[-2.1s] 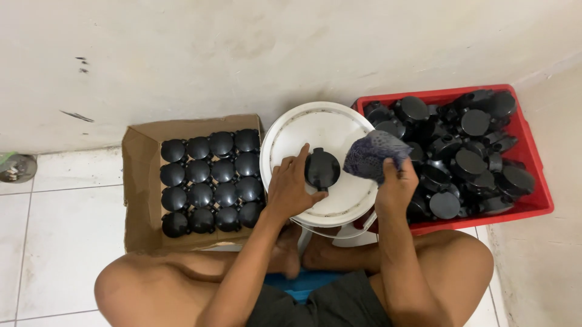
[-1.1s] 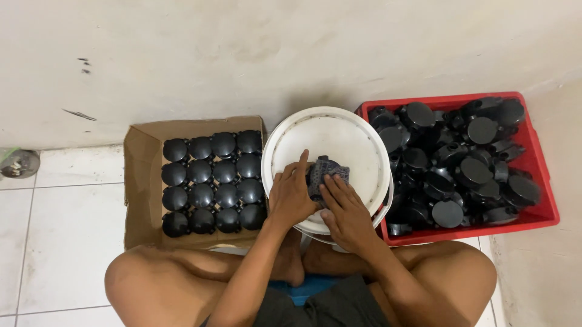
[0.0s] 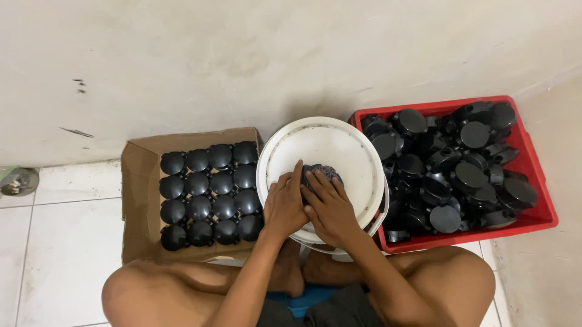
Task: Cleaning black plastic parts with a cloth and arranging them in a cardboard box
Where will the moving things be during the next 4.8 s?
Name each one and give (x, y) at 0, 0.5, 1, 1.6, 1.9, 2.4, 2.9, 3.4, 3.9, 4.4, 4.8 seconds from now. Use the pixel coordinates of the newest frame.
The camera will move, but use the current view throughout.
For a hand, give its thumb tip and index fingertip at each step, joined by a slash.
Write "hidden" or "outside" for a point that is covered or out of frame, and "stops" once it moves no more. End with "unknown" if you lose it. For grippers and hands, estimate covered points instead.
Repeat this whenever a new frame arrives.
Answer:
blue patterned cloth: (321, 176) (313, 170) (320, 180) (321, 180) (321, 179) (314, 171) (323, 182) (330, 194) (321, 171) (330, 204) (334, 193)
left hand: (308, 205)/(300, 161) (313, 207)/(300, 161) (316, 209)/(300, 161) (324, 210)/(300, 161) (311, 205)/(299, 161) (311, 202)/(299, 161) (321, 210)/(299, 161) stops
right hand: (304, 205)/(299, 187) (307, 197)/(308, 170) (316, 205)/(321, 178) (322, 203)/(326, 178) (301, 213)/(303, 185) (305, 197)/(308, 171) (324, 202)/(328, 177) (330, 204)/(341, 183) (321, 174)/(328, 170) (325, 209)/(329, 217) (332, 196)/(332, 200)

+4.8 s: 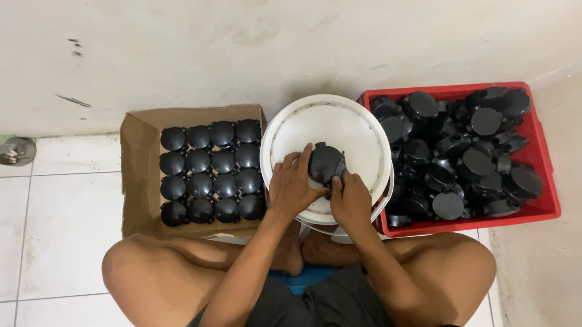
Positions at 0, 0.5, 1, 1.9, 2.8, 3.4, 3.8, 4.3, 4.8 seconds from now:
blue patterned cloth: (340, 174) (340, 158) (333, 173) (331, 163) (342, 161) (337, 158) (335, 184) (340, 178) (330, 187)
left hand: (327, 189)/(309, 143) (327, 190)/(310, 144) (323, 180)/(306, 138) (325, 184)/(313, 158) (330, 179)/(312, 158) stops
right hand: (338, 177)/(337, 181) (350, 171)/(348, 155) (323, 197)/(324, 174) (336, 178)/(348, 154) (338, 177)/(344, 159) (331, 178)/(342, 159) (336, 191)/(337, 180) (333, 194)/(334, 185) (328, 197)/(326, 195)

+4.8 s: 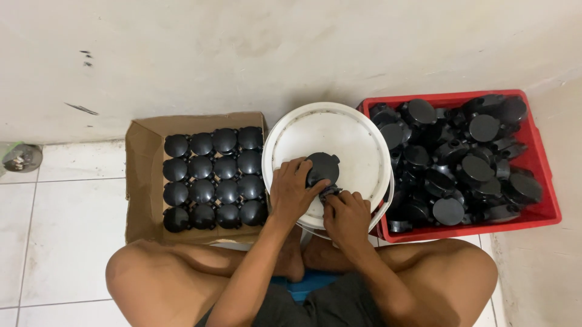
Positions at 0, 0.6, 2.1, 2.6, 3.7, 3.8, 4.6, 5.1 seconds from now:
blue patterned cloth: (331, 193) (350, 171) (352, 180) (342, 186) (348, 174) (347, 176) (337, 187) (349, 183)
left hand: (330, 181)/(311, 164) (323, 182)/(326, 165) (325, 189)/(323, 164) (323, 187)/(323, 162) (329, 187)/(322, 163) (320, 179)/(323, 165) (325, 183)/(316, 164) (313, 184)/(321, 158)
right hand: (329, 203)/(327, 201) (355, 184)/(348, 172) (362, 168)/(361, 171) (352, 182)/(354, 165) (339, 175)/(349, 162) (349, 174)/(354, 161) (339, 188)/(349, 168) (343, 178)/(352, 160)

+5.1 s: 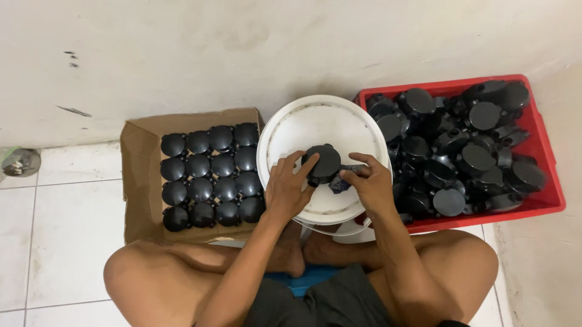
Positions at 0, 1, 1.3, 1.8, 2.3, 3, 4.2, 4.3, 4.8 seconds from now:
blue patterned cloth: (346, 178) (326, 152) (325, 168) (327, 168) (347, 184) (330, 189) (328, 189) stops
left hand: (310, 180)/(317, 154) (314, 188)/(312, 167) (314, 187)/(311, 164) (313, 182)/(309, 161) (312, 176)/(305, 159) (314, 175)/(315, 155) (311, 175)/(319, 155) stops
right hand: (340, 173)/(349, 154) (308, 192)/(308, 162) (309, 216)/(310, 179) (307, 209)/(309, 180) (356, 177)/(373, 159) (311, 201)/(329, 179) (335, 192)/(326, 185) (328, 200)/(324, 193) (332, 189)/(326, 194)

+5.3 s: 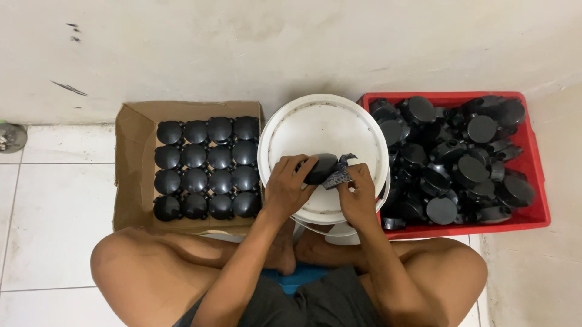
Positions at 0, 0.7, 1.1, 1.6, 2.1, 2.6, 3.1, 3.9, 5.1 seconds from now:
blue patterned cloth: (339, 173) (328, 162) (323, 153) (327, 161) (331, 169) (325, 176) (324, 169) (326, 160) (324, 158)
left hand: (317, 177)/(316, 158) (320, 188)/(309, 144) (324, 182)/(312, 149) (316, 186)/(316, 151) (323, 189)/(315, 152) (313, 189)/(310, 155) (315, 202)/(306, 156) (322, 187)/(313, 151) (321, 189)/(313, 158)
right hand: (340, 175)/(333, 179) (332, 182)/(333, 157) (322, 179)/(325, 152) (323, 185)/(333, 161) (327, 194)/(328, 172) (313, 207)/(319, 179) (310, 202)/(314, 174) (321, 184)/(333, 158) (332, 175)/(338, 152)

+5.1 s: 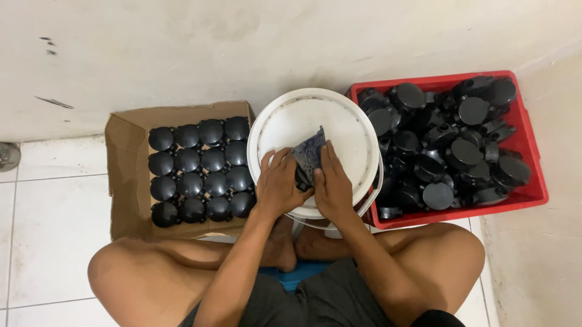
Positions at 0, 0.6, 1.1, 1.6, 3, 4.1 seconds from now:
black plastic part: (306, 172) (311, 170) (311, 168) (306, 162) (185, 152) (206, 159)
blue patterned cloth: (310, 152) (319, 154) (331, 164) (331, 144) stops
left hand: (310, 183)/(300, 153) (319, 188)/(302, 147) (317, 190)/(298, 149) (316, 180)/(293, 145) (173, 167)/(171, 160) (205, 170)/(199, 170)
right hand: (319, 169)/(323, 145) (330, 152)/(322, 163) (336, 157)/(332, 177) (333, 179)/(333, 146) (195, 168)/(205, 147) (199, 168)/(212, 160)

